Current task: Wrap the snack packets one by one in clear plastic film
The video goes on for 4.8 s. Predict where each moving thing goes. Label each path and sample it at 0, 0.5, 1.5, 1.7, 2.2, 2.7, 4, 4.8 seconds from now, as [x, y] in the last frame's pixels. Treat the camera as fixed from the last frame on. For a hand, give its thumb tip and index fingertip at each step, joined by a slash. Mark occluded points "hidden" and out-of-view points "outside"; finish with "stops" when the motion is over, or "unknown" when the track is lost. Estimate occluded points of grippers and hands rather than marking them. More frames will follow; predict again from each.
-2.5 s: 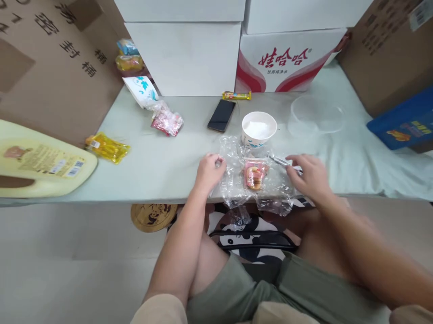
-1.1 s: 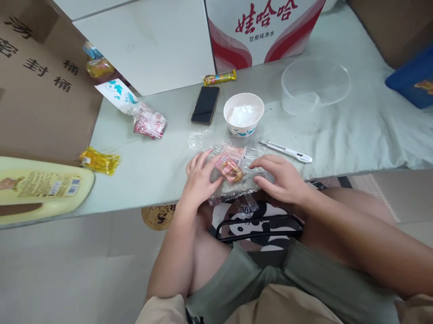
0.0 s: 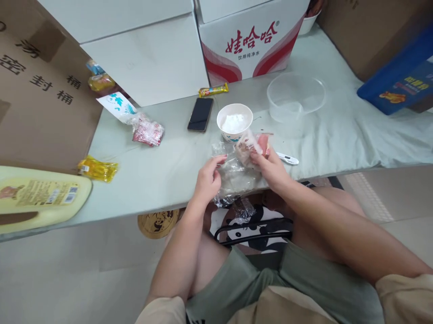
pink snack packets: [249, 147] [285, 95] stops
clear plastic film: [235, 173] [239, 171] [233, 168] [226, 169] [229, 170] [236, 170] [234, 171] [232, 174]
left hand: [215, 173]/[228, 159] [211, 174]/[225, 161] [244, 198]/[235, 174] [239, 196]/[247, 180] [205, 192]/[208, 177] [204, 182]/[208, 172] [202, 165]/[197, 161] [208, 160]/[202, 151]
right hand: [251, 152]/[250, 145] [318, 83]/[310, 91] [266, 162]/[265, 161] [263, 161]/[264, 158] [261, 162]/[264, 166] [270, 152]/[271, 152] [265, 160]/[267, 151] [274, 188]/[255, 165]

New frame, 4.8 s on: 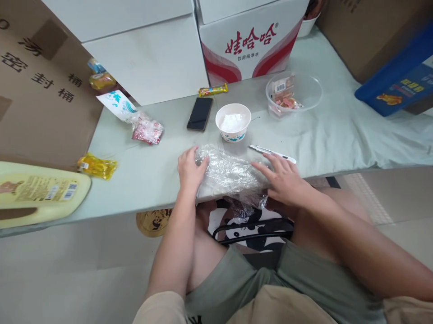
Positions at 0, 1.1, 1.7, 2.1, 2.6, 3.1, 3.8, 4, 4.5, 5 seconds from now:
clear plastic film: [230, 173] [235, 178] [235, 173] [237, 170] [241, 181] [243, 166] [240, 175] [242, 173] [249, 158] [241, 170]
left hand: [206, 159]/[200, 150] [208, 159]/[201, 157] [214, 157]/[216, 154] [233, 170]/[232, 168] [220, 164]/[223, 167] [228, 173]/[225, 157] [221, 166]/[220, 167] [226, 170]/[223, 171] [242, 170]/[236, 162] [243, 166]/[240, 161]
right hand: [272, 187]/[253, 164] [248, 175]/[251, 181] [246, 168]/[246, 175] [248, 175]/[241, 161] [261, 162]/[260, 162] [252, 165]/[257, 141] [262, 161]/[253, 161] [258, 160]/[257, 162] [255, 163]/[261, 165] [247, 171]/[248, 164]

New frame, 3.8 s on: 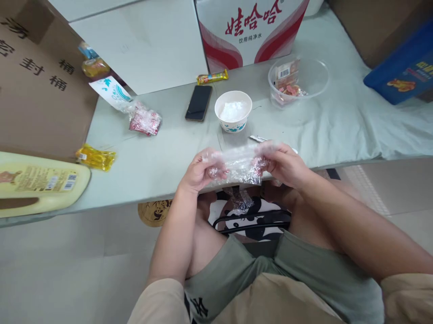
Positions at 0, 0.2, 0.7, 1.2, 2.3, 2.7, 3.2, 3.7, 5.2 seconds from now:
clear plastic film: [238, 166] [240, 163] [248, 147] [239, 160] [249, 107] [247, 107] [243, 106] stops
red snack packets: [145, 121] [145, 121] [145, 121] [145, 121] [145, 121] [145, 121] [145, 121] [142, 119] [242, 153]
clear plastic film: [145, 119] [145, 119] [145, 119] [145, 119] [145, 119] [145, 119] [145, 119] [142, 117] [241, 151]
left hand: [219, 155]/[219, 158] [224, 160]/[221, 162] [240, 160]/[235, 152] [241, 155]/[238, 152] [235, 120]/[239, 118] [234, 117]/[241, 117] unknown
right hand: [261, 150]/[253, 151] [258, 150]/[257, 152] [255, 152]/[260, 155] [246, 161]/[247, 154] [257, 144]/[254, 146] [245, 149]/[239, 151] [237, 155]/[232, 157] [214, 168]/[210, 171] [253, 158]/[243, 148]

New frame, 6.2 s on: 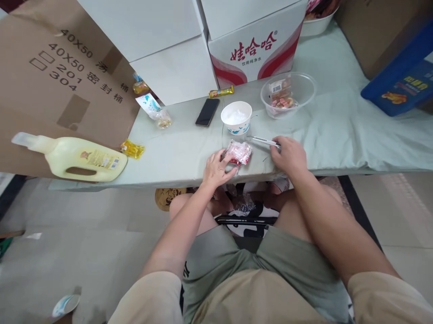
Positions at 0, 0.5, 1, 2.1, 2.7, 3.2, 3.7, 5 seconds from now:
white utility knife: [264, 141] [250, 148] [270, 152] [292, 144] stops
clear plastic film: [239, 151] [238, 153] [238, 152] [234, 149] [229, 154] [223, 159] hidden [234, 154]
left hand: [234, 169]/[232, 156] [237, 175]/[239, 159] [237, 174]/[240, 159] [216, 149]/[210, 148] [212, 146]/[210, 147] [209, 160]/[204, 153] [208, 155]/[200, 150] [225, 165]/[220, 155]
right hand: [273, 146]/[271, 144] [258, 154]/[254, 149] [276, 154]/[271, 152] [256, 154]/[251, 154] [255, 151]/[251, 151] [251, 164]/[244, 157] unknown

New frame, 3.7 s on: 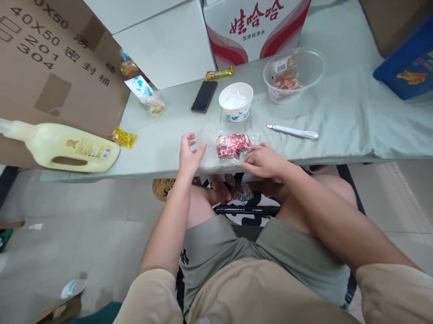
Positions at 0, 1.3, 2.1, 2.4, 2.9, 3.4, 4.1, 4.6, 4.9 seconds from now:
red snack packets: hidden [235, 138] [249, 131] [247, 127] [253, 126] [309, 74] [287, 76] stops
clear plastic film: hidden [227, 140] [233, 145] [225, 148] [218, 143] [206, 132] [217, 136] [215, 149] [215, 158]
left hand: [204, 143]/[196, 138] [222, 153]/[217, 143] [225, 140]/[233, 124] [213, 136]/[219, 128] [197, 137]/[200, 129] [185, 133]/[186, 116] [197, 136]/[196, 122] [191, 136]/[191, 132] [202, 139]/[200, 139]

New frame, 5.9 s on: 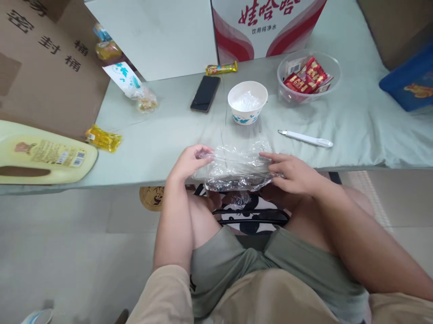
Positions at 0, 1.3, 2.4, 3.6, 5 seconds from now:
clear plastic film: [237, 166] [226, 158] [241, 174] [251, 147] [240, 152]
left hand: [217, 161]/[214, 153] [176, 122]/[183, 132] [194, 126]/[198, 137] [213, 145]/[207, 148] [168, 132]/[180, 132]
right hand: [274, 178]/[276, 184] [267, 177]/[257, 170] [273, 136]/[279, 139] [302, 125]/[299, 118] unknown

